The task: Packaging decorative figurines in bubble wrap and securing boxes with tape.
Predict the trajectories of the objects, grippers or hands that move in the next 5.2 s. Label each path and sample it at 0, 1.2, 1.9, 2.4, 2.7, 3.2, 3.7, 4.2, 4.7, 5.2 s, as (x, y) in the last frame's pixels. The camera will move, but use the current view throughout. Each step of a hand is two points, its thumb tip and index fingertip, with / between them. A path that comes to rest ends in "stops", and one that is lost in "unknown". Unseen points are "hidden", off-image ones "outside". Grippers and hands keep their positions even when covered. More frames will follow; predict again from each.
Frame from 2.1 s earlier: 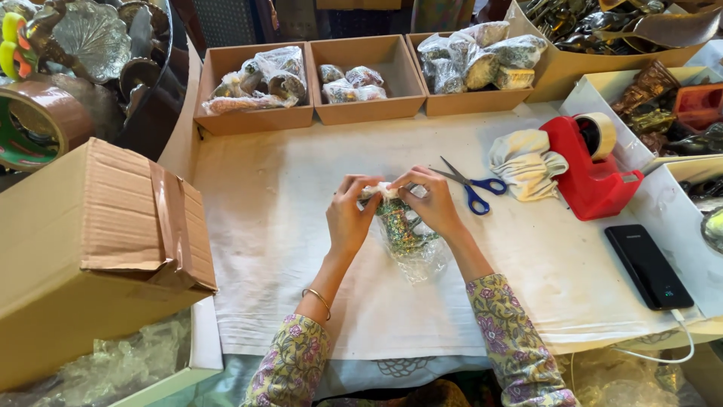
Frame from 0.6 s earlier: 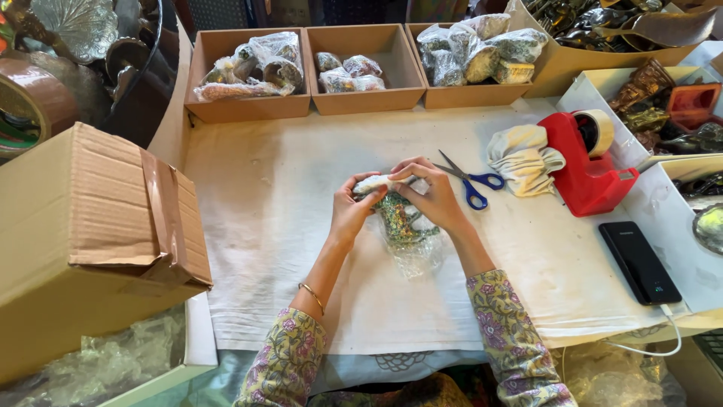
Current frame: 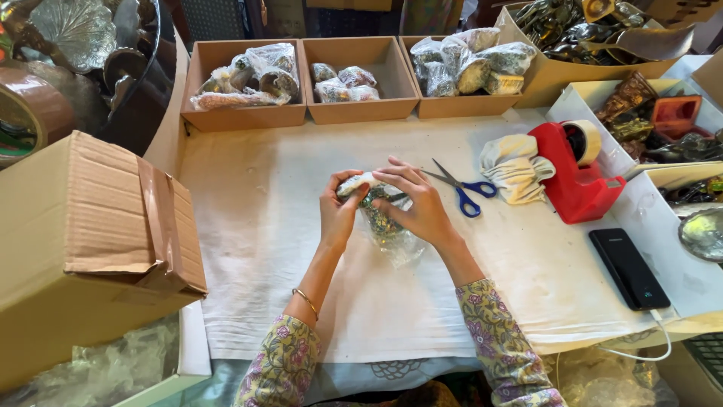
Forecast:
strip of clear tape: hidden hidden hidden hidden (608, 158) (605, 155) (620, 169) (637, 200) (646, 215) (400, 178)
right hand: (376, 202)/(375, 176) (397, 182)/(402, 158) (697, 197)/(701, 189) (612, 174)/(628, 166) (603, 167)/(617, 173) (614, 153)/(618, 157) (628, 169)/(659, 163) (627, 194)/(649, 195) (628, 203)/(648, 206) (392, 171)/(403, 172)

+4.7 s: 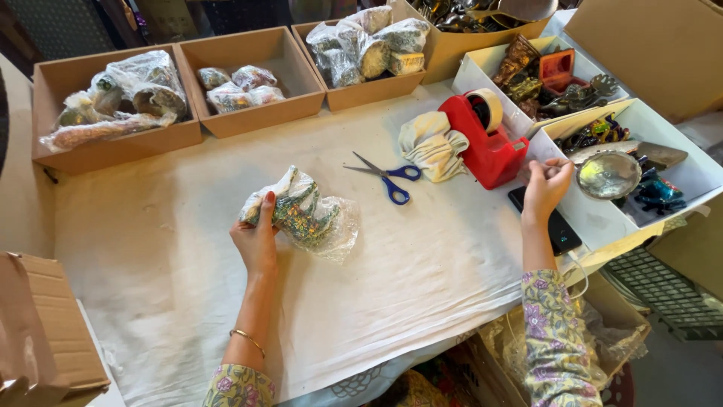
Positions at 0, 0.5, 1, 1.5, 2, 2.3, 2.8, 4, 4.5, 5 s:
green animal figurine in bubble wrap: (300, 214) (299, 212) (296, 211) (297, 211) (295, 209) (278, 211) (271, 207) (276, 169) (291, 185) (297, 193)
strip of clear tape: (547, 168) (316, 179) (300, 180) (297, 185) hidden hidden hidden hidden hidden hidden
left hand: (268, 196)/(271, 194) (275, 194)/(277, 193) (282, 194)/(275, 188) (278, 195)/(273, 188) (273, 194)/(269, 188) (258, 194)/(259, 194) (243, 196)/(242, 192) (223, 198)/(229, 190) (277, 195)/(258, 178) (267, 192)/(264, 171)
right hand: (531, 160)/(547, 160) (306, 173)/(318, 173) (291, 180)/(311, 177) (290, 187)/(314, 187) (303, 178)/(298, 168) (291, 209)/(278, 200) (313, 179)/(306, 181) (295, 191)/(293, 182) (312, 182)/(306, 169) (315, 176)/(315, 168)

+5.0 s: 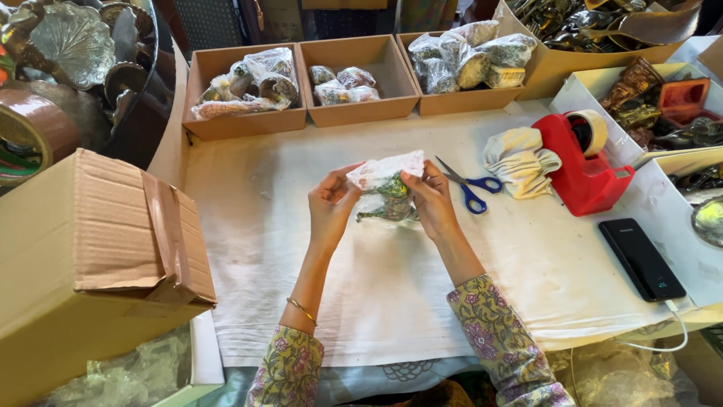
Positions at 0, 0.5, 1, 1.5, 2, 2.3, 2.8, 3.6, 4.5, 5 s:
green animal figurine in bubble wrap: (387, 189) (392, 186) (390, 191) (392, 191) (392, 194) (396, 188) (404, 181) (399, 194) stops
left hand: (363, 183)/(362, 164) (377, 149)/(370, 133) (392, 153)/(385, 146) (388, 149)/(385, 131) (396, 160)/(399, 137) (385, 157)/(376, 114) (394, 151)/(385, 152) (395, 170)/(393, 138) (396, 175)/(400, 156) (399, 167)/(397, 160)
right hand: (405, 176)/(406, 168) (402, 180)/(403, 175) (398, 173)/(410, 172) (396, 171)/(395, 169) (395, 172)/(396, 158) (411, 167)/(415, 162) (426, 159)/(430, 158) (410, 170)/(415, 164) (408, 171)/(409, 164) (407, 172)/(412, 172)

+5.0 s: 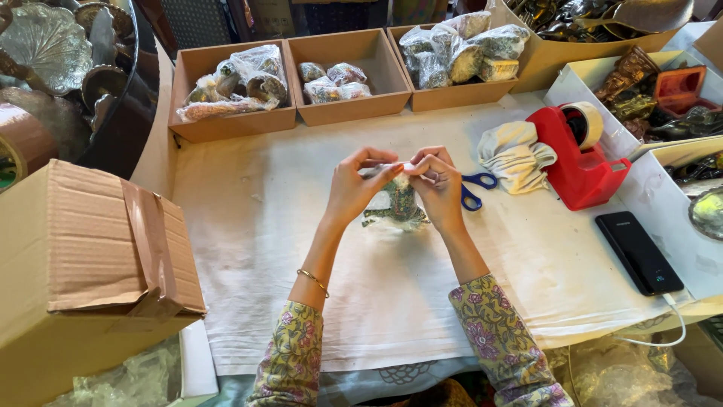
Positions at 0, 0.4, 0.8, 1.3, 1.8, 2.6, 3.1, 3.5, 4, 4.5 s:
green animal figurine in bubble wrap: (396, 200) (397, 198) (395, 200) (396, 198) (397, 196) (400, 202) (400, 203) (378, 181) (377, 186) (376, 190)
left hand: (398, 168)/(396, 161) (398, 174)/(395, 161) (395, 171)/(390, 154) (393, 168)/(394, 154) (397, 168)/(391, 152) (394, 171)/(373, 150) (397, 180)/(402, 178) (380, 169)/(379, 160) (378, 171)/(376, 155) (375, 172)/(372, 154)
right hand: (406, 173)/(411, 173) (408, 175)/(405, 172) (400, 176)/(399, 164) (401, 169)/(403, 157) (403, 170)/(405, 164) (405, 177)/(402, 164) (407, 177)/(401, 160) (419, 157)/(420, 143) (467, 153)/(500, 132) (598, 160)/(617, 157)

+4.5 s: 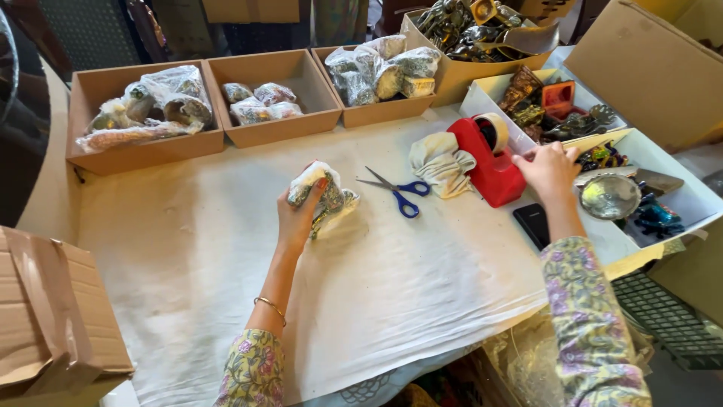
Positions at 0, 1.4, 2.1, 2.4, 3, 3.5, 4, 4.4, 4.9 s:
strip of clear tape: hidden (541, 173) (542, 177) (545, 178) (554, 197) (360, 170) (346, 174) (342, 177) (344, 180)
right hand: (513, 157)/(526, 153) (535, 169)/(555, 163) (530, 172)/(552, 173) (529, 171)/(554, 172) (546, 186)/(557, 189) (355, 170)/(366, 163) (333, 176)/(347, 171) (331, 178)/(345, 173) (334, 178)/(349, 177)

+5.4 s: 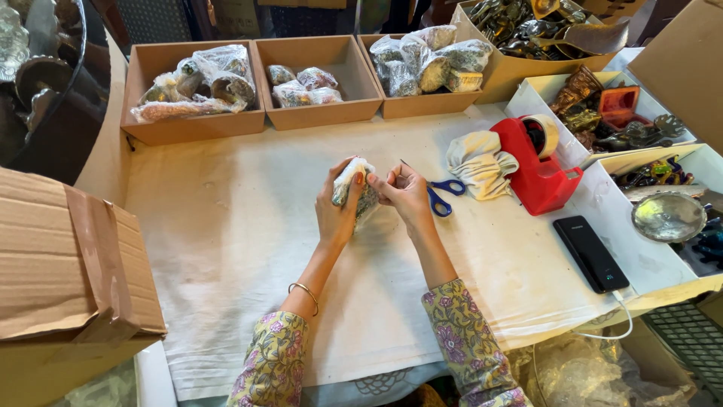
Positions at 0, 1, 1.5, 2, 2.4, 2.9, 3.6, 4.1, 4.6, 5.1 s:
green animal figurine in bubble wrap: (357, 190) (351, 190) (350, 182) (357, 186) (354, 186) (356, 179) (372, 181) (276, 131) (179, 82) (184, 76)
left hand: (360, 174)/(353, 159) (347, 170)/(343, 158) (350, 168)/(343, 152) (391, 225)/(376, 165) (334, 161)/(293, 142) (345, 157)/(348, 150) (344, 165)/(345, 171) (241, 134)/(242, 139) (175, 98)/(150, 108) (239, 141)/(188, 92)
right hand: (373, 175)/(392, 183) (366, 182)/(371, 170) (377, 170)/(376, 172) (378, 175)/(375, 177) (379, 176)/(372, 174) (384, 172)/(376, 164) (404, 160)/(399, 158) (420, 171)/(422, 170) (409, 178)/(417, 173) (409, 181)/(416, 175)

